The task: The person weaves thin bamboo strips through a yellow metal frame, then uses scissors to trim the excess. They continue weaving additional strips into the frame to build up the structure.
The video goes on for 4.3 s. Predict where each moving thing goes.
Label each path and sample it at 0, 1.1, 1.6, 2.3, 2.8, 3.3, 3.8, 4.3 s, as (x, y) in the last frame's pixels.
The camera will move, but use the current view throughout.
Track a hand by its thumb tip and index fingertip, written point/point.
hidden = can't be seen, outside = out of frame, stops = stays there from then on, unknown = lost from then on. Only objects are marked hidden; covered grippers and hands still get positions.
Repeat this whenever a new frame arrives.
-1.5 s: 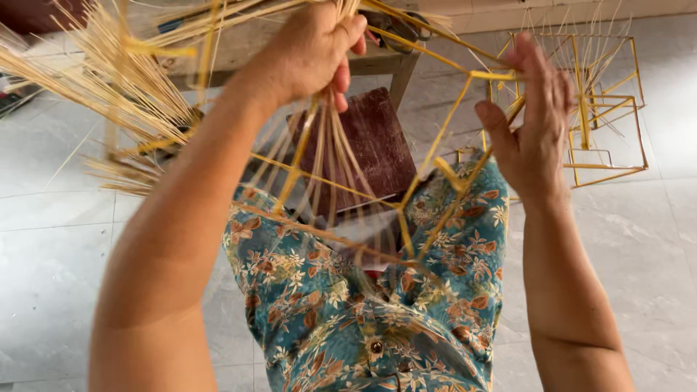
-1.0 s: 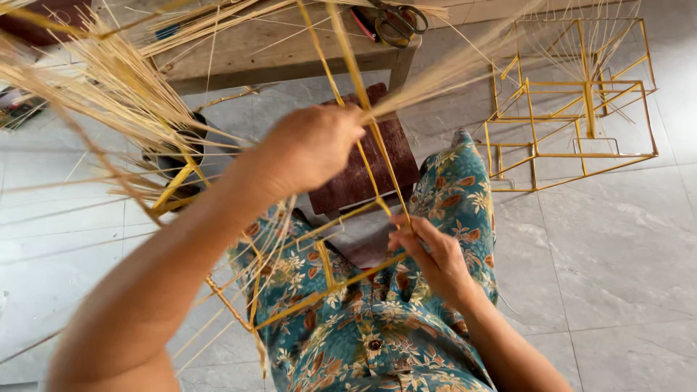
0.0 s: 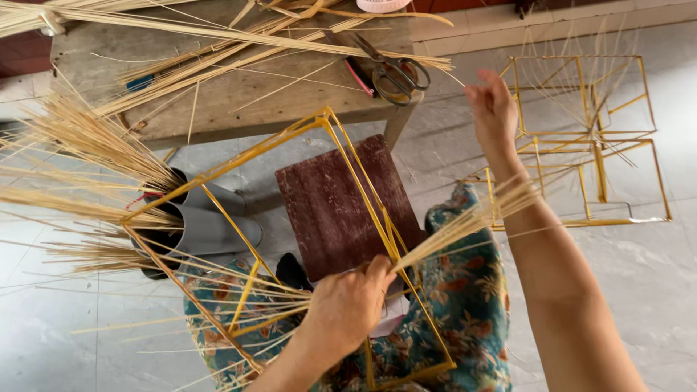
yellow metal box frame: (294, 250) (283, 235) (293, 237) (287, 236) (285, 251) (292, 240) stops
fanned bunch of thin bamboo strips: (381, 272) (377, 266) (377, 246) (388, 239) (393, 243) (402, 241) stops
flat tan binding strip: (403, 15) (387, 24) (457, 35) (472, 252) (449, 280) (457, 280) (456, 282) (495, 301)
left hand: (392, 278)/(378, 277) (384, 265)/(379, 264) (384, 250)/(372, 255) (398, 244)/(383, 239) (421, 248)/(392, 235) (433, 259)/(390, 232) (433, 252)/(395, 219) (419, 242)/(393, 209)
right hand: (469, 90)/(480, 75) (418, 38)/(430, 17) outside (500, 262)/(491, 254) (428, 234)/(417, 234) (420, 227)/(409, 226) (440, 247)/(438, 241) (428, 262)/(428, 226)

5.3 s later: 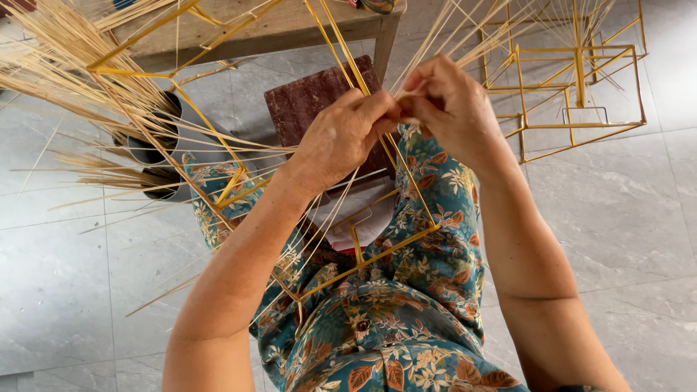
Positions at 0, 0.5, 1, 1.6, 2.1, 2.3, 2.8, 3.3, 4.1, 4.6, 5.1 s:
fanned bunch of thin bamboo strips: (387, 109) (391, 109) (384, 107) (384, 97) (386, 100) (381, 105) (370, 107) (373, 104) (361, 106) (353, 99) (353, 99)
flat tan binding strip: (397, 100) (433, 132) (367, 56) (417, 194) (394, 206) (400, 217) (329, 219) (341, 197) (365, 146) (266, 208) (283, 225)
left hand: (398, 127)/(389, 117) (396, 123)/(398, 113) (389, 117)/(390, 114) (389, 114)/(392, 109) (385, 112)/(386, 107) (383, 125)/(377, 121) (366, 139)/(361, 141) (368, 122)/(366, 112) (352, 153)/(349, 146) (331, 163)/(330, 155) (335, 179)/(334, 170)
right hand: (407, 98)/(415, 89) (425, 89)/(415, 86) (393, 127)/(400, 124) (396, 101)/(385, 85) (391, 95)/(393, 86) (397, 93)/(399, 86) (394, 82)/(399, 82) (383, 96)/(392, 89) (390, 78)/(395, 83) (443, 37)/(441, 38) (380, 7)/outside

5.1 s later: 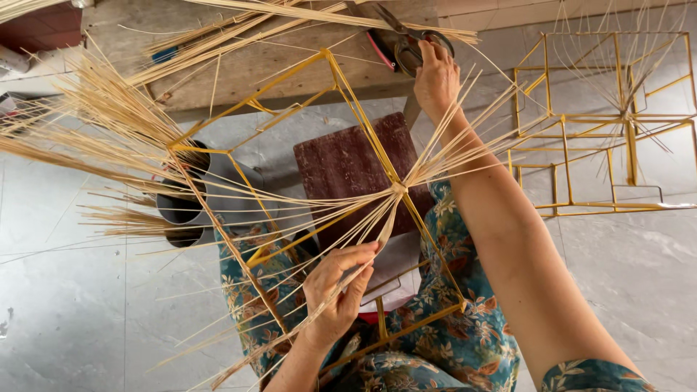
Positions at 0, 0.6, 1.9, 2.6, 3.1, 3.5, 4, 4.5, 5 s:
yellow metal box frame: (316, 212) (316, 212) (316, 212) (316, 212) (316, 212) (316, 212) (329, 213) (351, 198) (368, 190)
fanned bunch of thin bamboo strips: (397, 189) (397, 189) (397, 189) (397, 189) (397, 189) (397, 189) (386, 179) (418, 172) (437, 173)
flat tan binding strip: (316, 313) (321, 296) (292, 234) (340, 181) hidden hidden hidden hidden hidden
dark metal scissors: (414, 38) (420, 49) (430, 253) (521, 233) (510, 226) (491, 227) (490, 224) (510, 234) (526, 241)
left hand: (371, 263)/(371, 254) (372, 253)/(371, 244) (354, 220)/(356, 209) (359, 209)/(363, 199) (348, 40)/(341, 56) (277, 219)/(282, 212) (321, 343)/(308, 334) (333, 328)/(338, 313) (348, 301)/(360, 284)
right hand: (418, 63)/(421, 32) (436, 58)/(436, 40) (448, 278)/(423, 232) (521, 261)/(502, 211) (513, 249)/(493, 205) (486, 237)/(477, 206) (482, 228)/(476, 203) (498, 233)/(495, 212) (518, 242)/(512, 220)

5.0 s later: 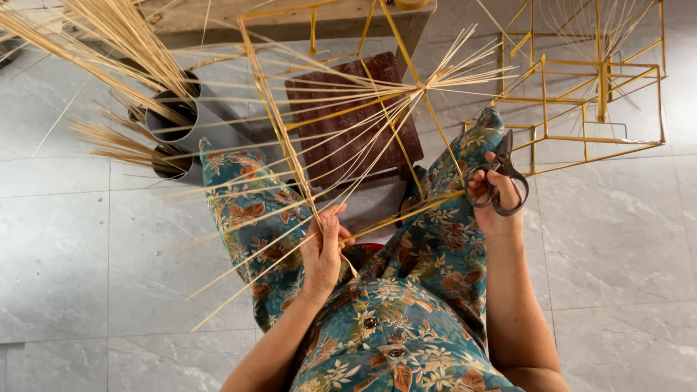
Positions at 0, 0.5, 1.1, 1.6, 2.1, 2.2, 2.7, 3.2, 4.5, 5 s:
yellow metal box frame: (354, 114) (345, 96) (285, 21) (261, 29) (287, 30) (303, 30) (401, 19) (634, 22) (627, 48) (601, 21)
fanned bunch of thin bamboo strips: (420, 89) (432, 31) outside outside outside outside outside hidden (687, 44) (681, 21)
dark metal scissors: (501, 169) (505, 160) (392, 43) outside stops
left hand: (332, 218)/(344, 207) (243, 190)/(271, 171) (205, 111)/(226, 97) (190, 120)/(214, 111) (212, 105)/(237, 105) (229, 101)/(253, 103) (308, 101)/(322, 61) (325, 80)/(328, 76) (323, 77)/(326, 75) (357, 127)/(353, 115)
right hand: (494, 173)/(489, 155) (497, 164)/(489, 157) (391, 68)/(404, 33) outside (427, 77)/(395, 76) (439, 98)/(405, 94) (512, 123)/(497, 124) outside (608, 40)/(618, 37) (478, 109)/(472, 102)

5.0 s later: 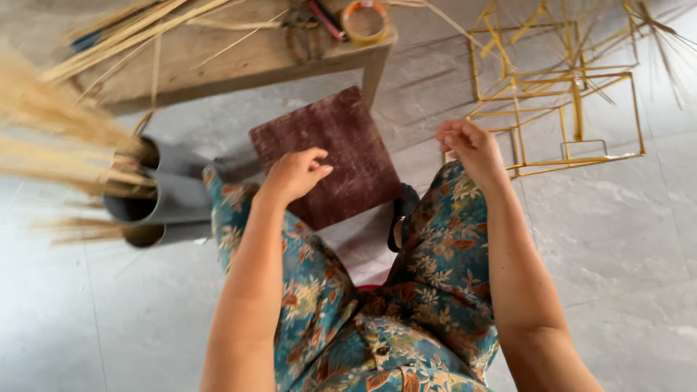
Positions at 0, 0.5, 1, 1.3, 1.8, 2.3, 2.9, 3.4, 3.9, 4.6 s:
dark metal scissors: (303, 30) (303, 30) (303, 30) (303, 30) (303, 30) (302, 18) (280, 48) (284, 53) stops
left hand: (328, 169)/(323, 155) (311, 180)/(304, 165) (305, 192)/(303, 169) (350, 154)/(347, 137) (382, 130)/(382, 128) (364, 112)/(363, 109) (359, 112)/(357, 109) (345, 110)/(344, 103) (332, 104)/(329, 97) (329, 107)/(329, 98)
right hand: (450, 135)/(444, 128) (441, 111)/(434, 103) (415, 121)/(407, 116) (402, 142)/(398, 133) (355, 78)/(346, 60) (310, 50)/(315, 13) (300, 71)/(293, 45) (296, 3)/outside outside outside

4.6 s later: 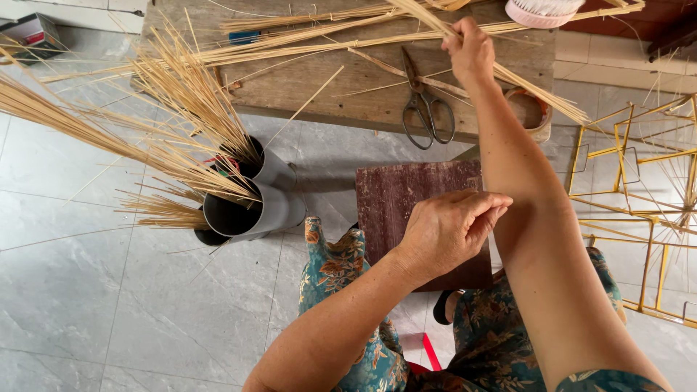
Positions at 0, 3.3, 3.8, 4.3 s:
long straight bundle of bamboo strips: (457, 40) (480, 199) (463, 205) (451, 175)
left hand: (501, 211)/(505, 202) (483, 202)/(484, 205) (524, 232)/(500, 233) unknown
right hand: (446, 31)/(450, 32) (486, 230)/(492, 222) (449, 221)/(457, 217) (443, 227)/(446, 224)

